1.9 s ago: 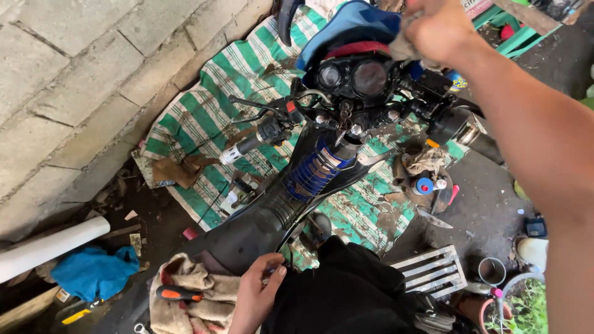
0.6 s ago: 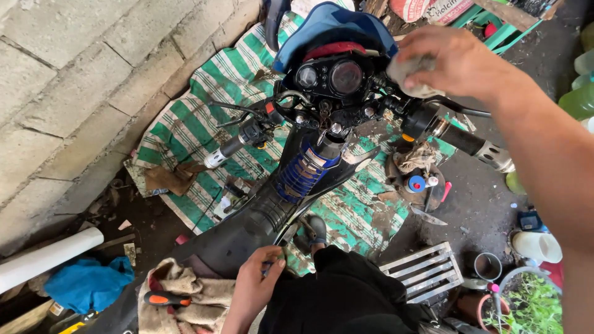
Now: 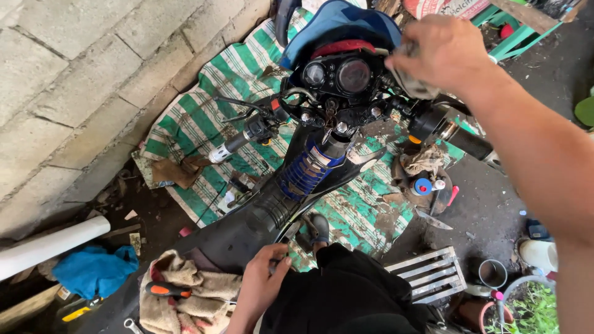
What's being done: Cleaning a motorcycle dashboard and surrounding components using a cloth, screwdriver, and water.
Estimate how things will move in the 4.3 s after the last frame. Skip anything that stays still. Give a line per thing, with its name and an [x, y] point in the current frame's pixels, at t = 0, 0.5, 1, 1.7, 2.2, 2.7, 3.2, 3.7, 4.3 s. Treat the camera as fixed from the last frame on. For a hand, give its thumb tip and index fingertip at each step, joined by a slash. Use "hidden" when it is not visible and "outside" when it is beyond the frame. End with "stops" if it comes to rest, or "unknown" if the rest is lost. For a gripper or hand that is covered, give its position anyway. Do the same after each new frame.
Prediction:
small grey-beige rag: [412, 76] [417, 76] [302, 188] outside outside outside outside outside outside
small metal tool bit: [274, 265] [275, 268] [227, 312] hidden hidden hidden hidden hidden hidden
left hand: [289, 259]/[288, 247] [290, 261]/[287, 250] [253, 323]/[247, 309] outside unknown
right hand: [385, 69]/[408, 52] [400, 96]/[419, 60] [300, 201]/[301, 170] outside outside outside outside outside outside

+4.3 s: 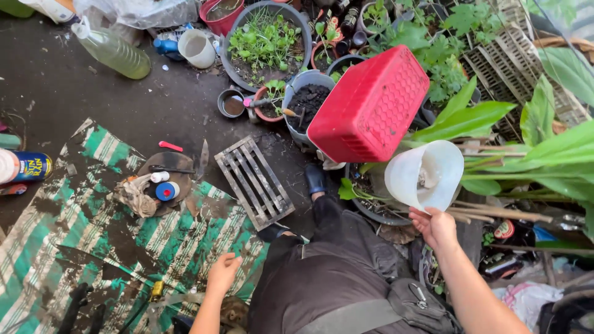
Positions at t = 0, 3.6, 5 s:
white plastic water scoop: [424, 176] outside outside
left hand: [239, 256]/[235, 256] [88, 157]/[93, 160] [259, 116]/[260, 117]
right hand: [425, 209]/[424, 206] [234, 100]/[241, 112] [388, 160]/[386, 168]

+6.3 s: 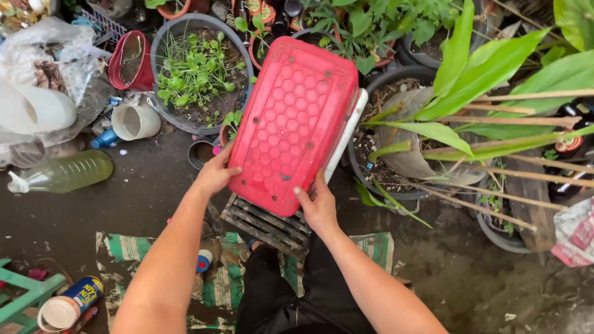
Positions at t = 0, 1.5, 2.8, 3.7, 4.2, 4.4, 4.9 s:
red cooler with white lid: [294, 125] [321, 130] [294, 144] stops
left hand: [246, 169]/[240, 142] [263, 147]/[254, 135] [187, 296]/[175, 274] outside outside outside outside
right hand: [296, 189]/[319, 166] [299, 181]/[344, 139] [341, 210]/[352, 215] [344, 203]/[358, 207] [223, 253]/[189, 231] [157, 303]/[156, 286] outside

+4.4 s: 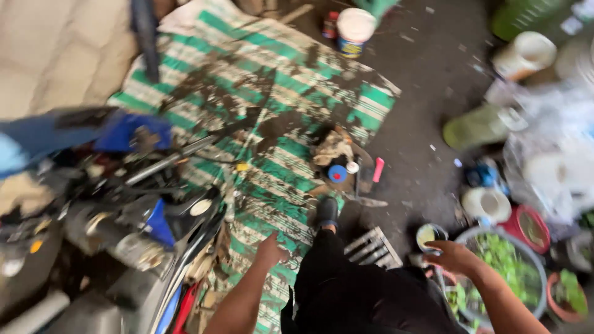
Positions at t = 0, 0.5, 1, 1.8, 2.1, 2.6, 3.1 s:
left hand: [290, 252]/[277, 229] [281, 239]/[276, 253] [319, 267]/[314, 262] [279, 254]/[274, 258] [236, 269]/[241, 273] [258, 243]/[259, 244] [293, 197]/[286, 197]
right hand: [425, 258]/[425, 246] [386, 186]/[391, 179] [409, 144]/[424, 142] [417, 173]/[421, 174] [389, 179]/[401, 179] [386, 213]/[386, 208] [433, 237]/[431, 242]

